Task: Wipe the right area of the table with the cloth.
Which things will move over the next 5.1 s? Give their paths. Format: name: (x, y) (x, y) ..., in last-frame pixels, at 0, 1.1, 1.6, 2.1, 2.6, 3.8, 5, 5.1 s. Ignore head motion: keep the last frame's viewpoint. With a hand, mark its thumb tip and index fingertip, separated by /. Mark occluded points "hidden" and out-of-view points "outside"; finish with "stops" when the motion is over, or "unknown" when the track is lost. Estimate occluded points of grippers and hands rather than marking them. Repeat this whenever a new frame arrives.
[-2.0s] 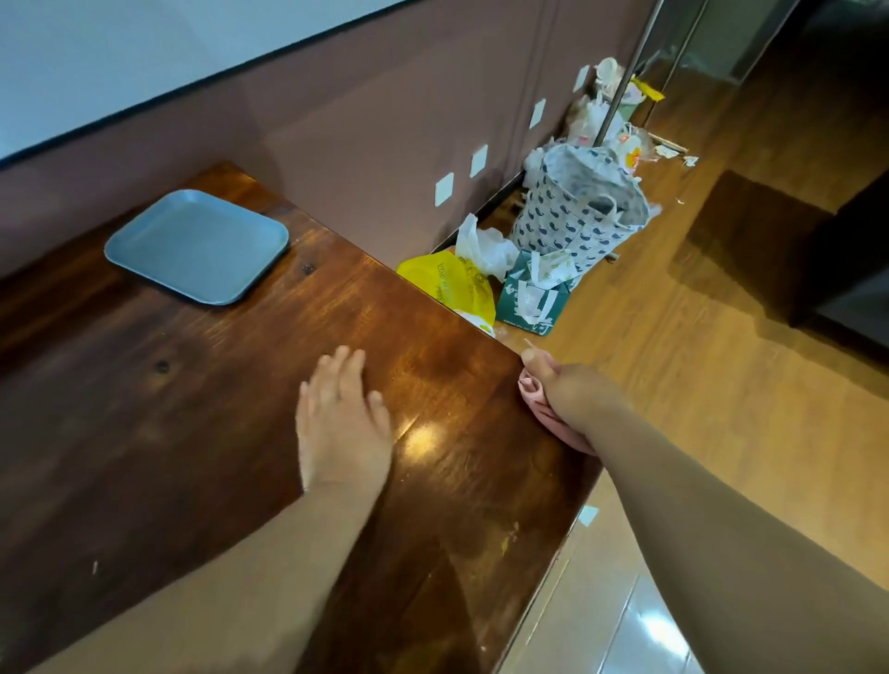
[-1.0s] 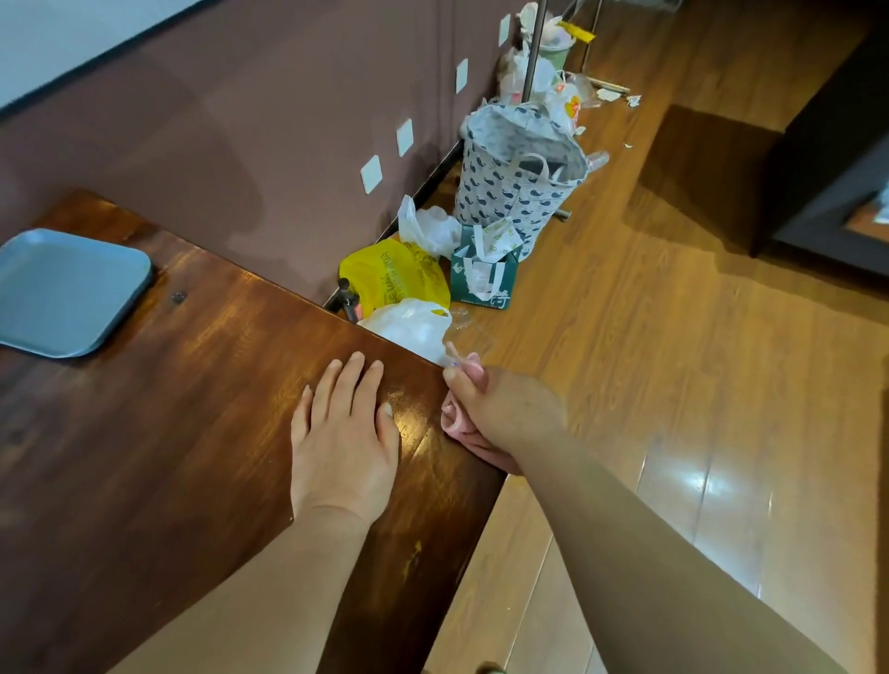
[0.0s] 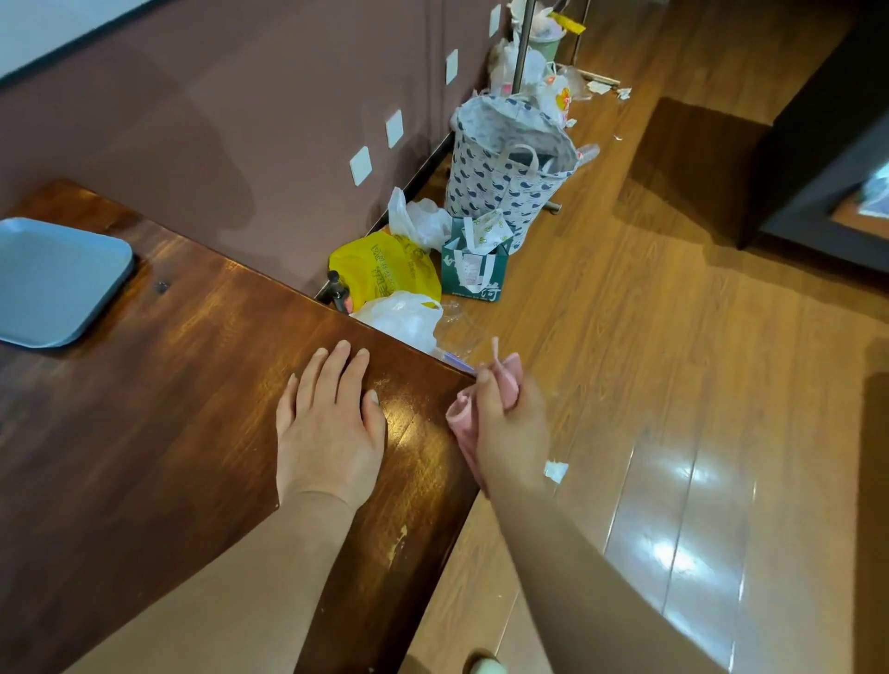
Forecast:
pink cloth: (476, 410) (475, 431) (473, 438) (452, 416) (388, 379) (319, 349) (259, 320) (252, 320)
left hand: (366, 388)/(357, 351) (363, 389)/(356, 352) (363, 389)/(354, 352) (364, 388)/(357, 354) (363, 396)/(349, 356) (229, 311)/(204, 300) stops
right hand: (487, 373)/(478, 378) (506, 390)/(495, 369) (486, 385)/(480, 397) (425, 344)/(437, 383) (356, 322)/(375, 344) (275, 295)/(294, 318) (214, 263)/(229, 277) (219, 273)/(233, 275)

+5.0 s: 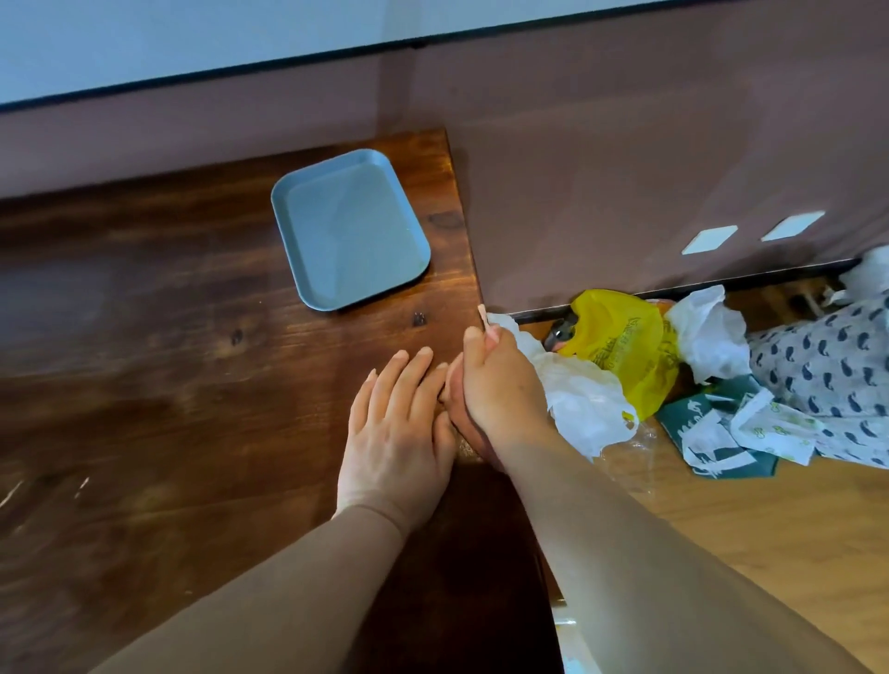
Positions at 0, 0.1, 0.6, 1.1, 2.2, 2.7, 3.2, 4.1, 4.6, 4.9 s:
pink cloth: (464, 406) (458, 405) (465, 363) (451, 355) (440, 333) (451, 322) (465, 346) (442, 261) (432, 210) (425, 196)
blue plastic tray: (350, 229) (350, 229) (350, 229) (357, 232) (56, 277) stops
left hand: (438, 412)/(436, 369) (437, 412)/(435, 368) (426, 398)/(425, 366) (301, 278)/(278, 276) (261, 325)/(234, 301) (266, 325)/(244, 306) (263, 329)/(240, 308) (266, 332)/(245, 312) stops
right hand: (478, 328)/(480, 334) (473, 344)/(484, 340) (445, 354)/(503, 310) (440, 323)/(487, 275) (433, 292)/(475, 244) (446, 264)/(461, 264) (459, 276)/(459, 312) (397, 247)/(431, 196) (390, 196)/(412, 153) (391, 186)/(417, 142)

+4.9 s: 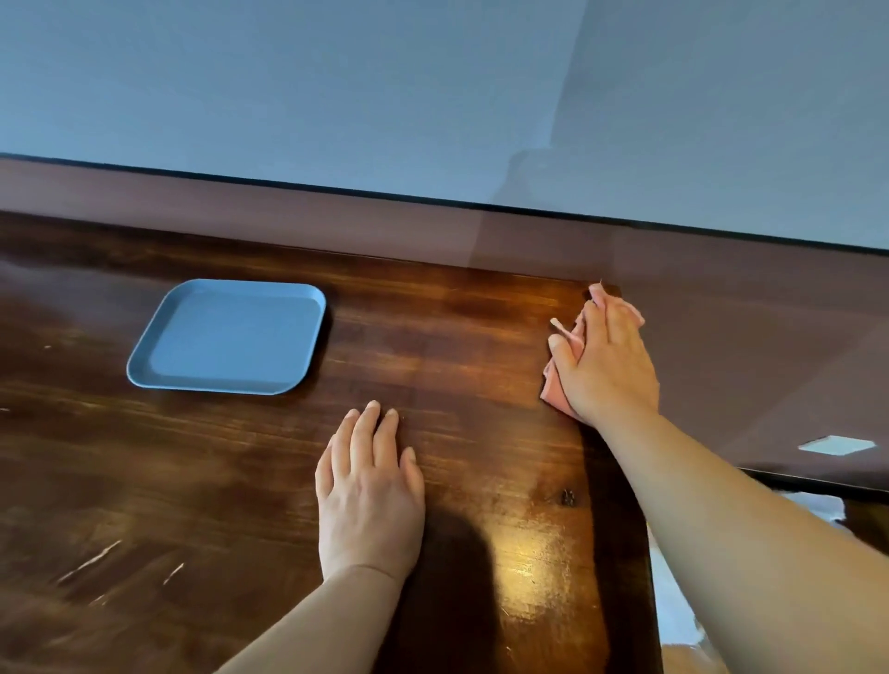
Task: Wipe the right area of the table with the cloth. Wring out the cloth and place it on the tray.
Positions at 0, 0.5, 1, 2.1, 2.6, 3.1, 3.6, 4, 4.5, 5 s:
pink cloth: (589, 353) (596, 342) (568, 354) (502, 334) (479, 324) (460, 311) (421, 358) (442, 420) (482, 533) (512, 576)
left hand: (402, 456)/(385, 422) (404, 454)/(385, 421) (403, 455)/(385, 424) (404, 455)/(388, 424) (402, 453)/(386, 422) (405, 453)/(382, 414) (389, 458)/(376, 409) (388, 445)/(372, 410) (395, 451)/(383, 409) (313, 430)/(312, 382)
right hand: (559, 336)/(593, 299) (556, 319)/(582, 284) (520, 344)/(540, 303) (452, 326)/(462, 281) (436, 311)/(431, 271) (420, 300)/(415, 259) (382, 358)/(369, 317) (400, 433)/(391, 376) (435, 532)/(429, 467) (465, 545)/(486, 477)

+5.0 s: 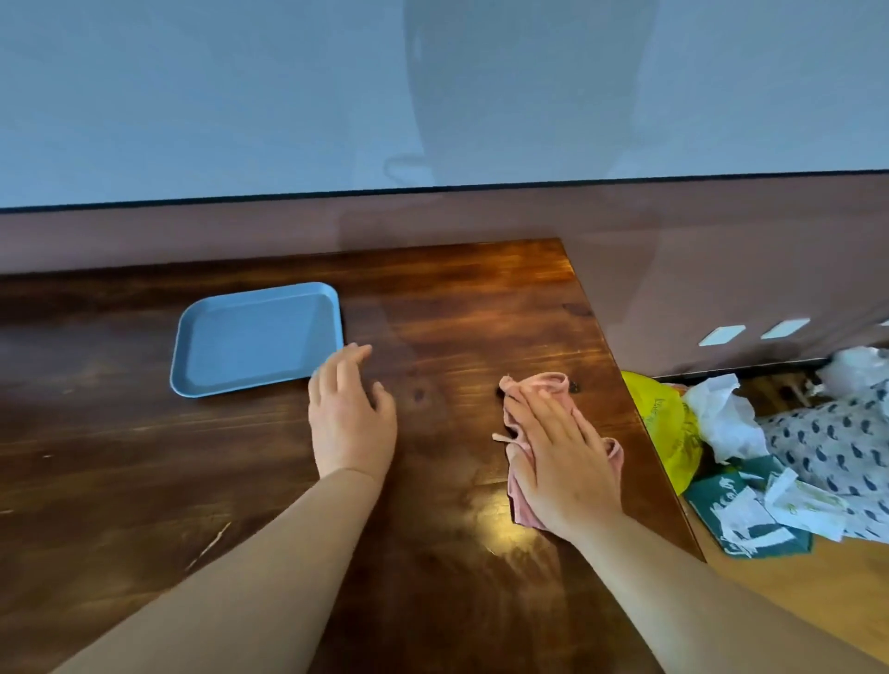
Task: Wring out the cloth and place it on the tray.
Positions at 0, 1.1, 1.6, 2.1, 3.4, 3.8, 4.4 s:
pink cloth: (556, 445) (378, 368) (364, 330) (420, 469) outside outside outside
blue plastic tray: (257, 338) (218, 348) (215, 347) (334, 354) (717, 481) stops
left hand: (375, 385)/(364, 348) (272, 412)/(267, 406) (271, 406)/(269, 402) (331, 434)/(333, 426) outside/(887, 508) outside outside
right hand: (517, 435)/(514, 388) (340, 368)/(333, 323) (326, 330)/(324, 291) (377, 471)/(374, 419) outside outside outside

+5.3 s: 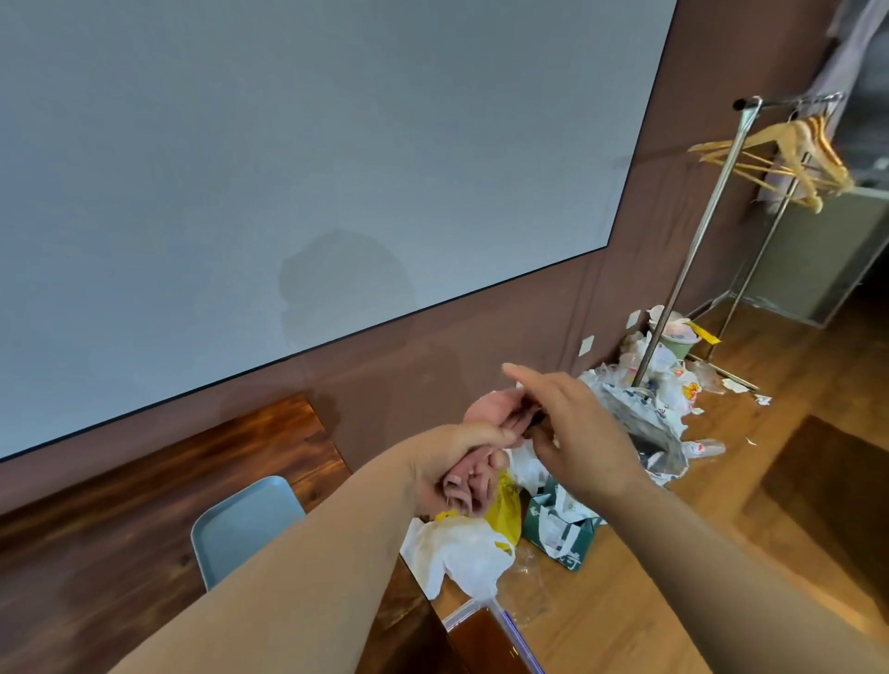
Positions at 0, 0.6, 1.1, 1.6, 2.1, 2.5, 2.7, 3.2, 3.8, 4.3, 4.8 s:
pink cloth: (486, 445) (542, 455) (544, 470) (535, 441) (550, 457) (555, 445) (556, 434) (565, 428) (565, 424) (564, 420) (494, 464)
left hand: (517, 444)/(496, 467) (533, 454)/(546, 424) (562, 507)/(536, 513) (531, 439)/(537, 418) (567, 510)/(543, 489) (546, 432)/(566, 404) (550, 423)/(566, 400) (556, 414)/(570, 399) (553, 423)/(572, 397) (553, 419)/(569, 396) (477, 486)/(467, 444)
right hand: (543, 426)/(506, 364) (547, 422)/(531, 461) (546, 459)/(544, 427) (534, 484)/(533, 404) (552, 448)/(564, 416) (545, 465)/(570, 471) (535, 465)/(564, 464) (540, 454)/(578, 462) (540, 449)/(579, 457) (541, 445)/(584, 456) (513, 424)/(498, 439)

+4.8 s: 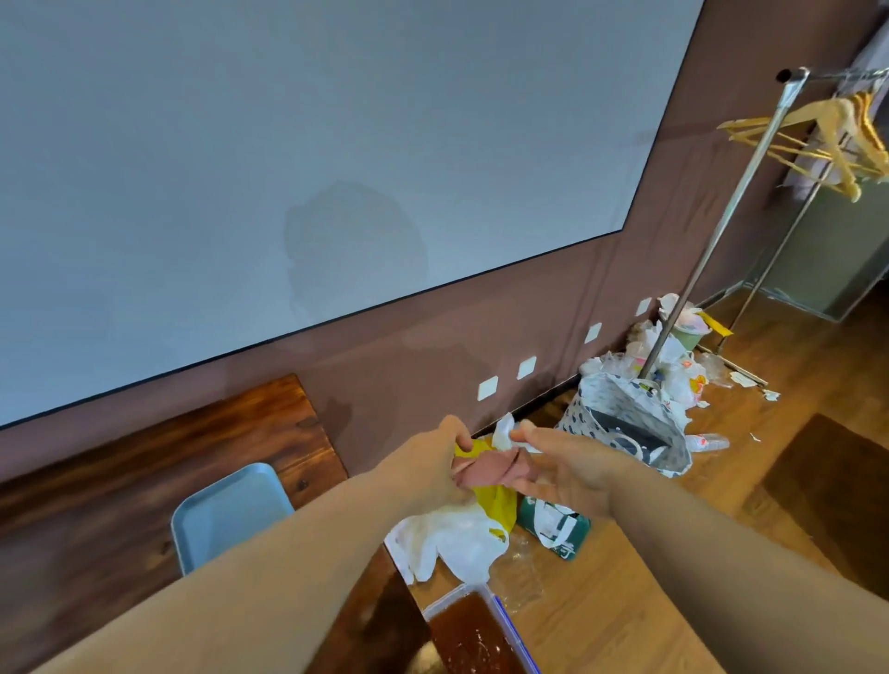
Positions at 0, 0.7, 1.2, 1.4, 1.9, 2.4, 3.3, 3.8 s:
pink cloth: (493, 468) (231, 482) (178, 509) (205, 510) (195, 443) (191, 447) (245, 534) (253, 513)
left hand: (474, 493)/(465, 447) (198, 458)/(206, 438) (103, 432)/(172, 476) (170, 451)/(194, 456) (118, 413)/(154, 422) (140, 429)/(117, 414) (205, 589)/(213, 581) (221, 588)/(198, 556)
right hand: (516, 429)/(499, 443) (231, 448)/(217, 430) (150, 482)/(150, 470) (159, 456)/(156, 468) (189, 400)/(189, 419) (178, 403)/(204, 415) (292, 539)/(297, 522) (277, 590)/(269, 535)

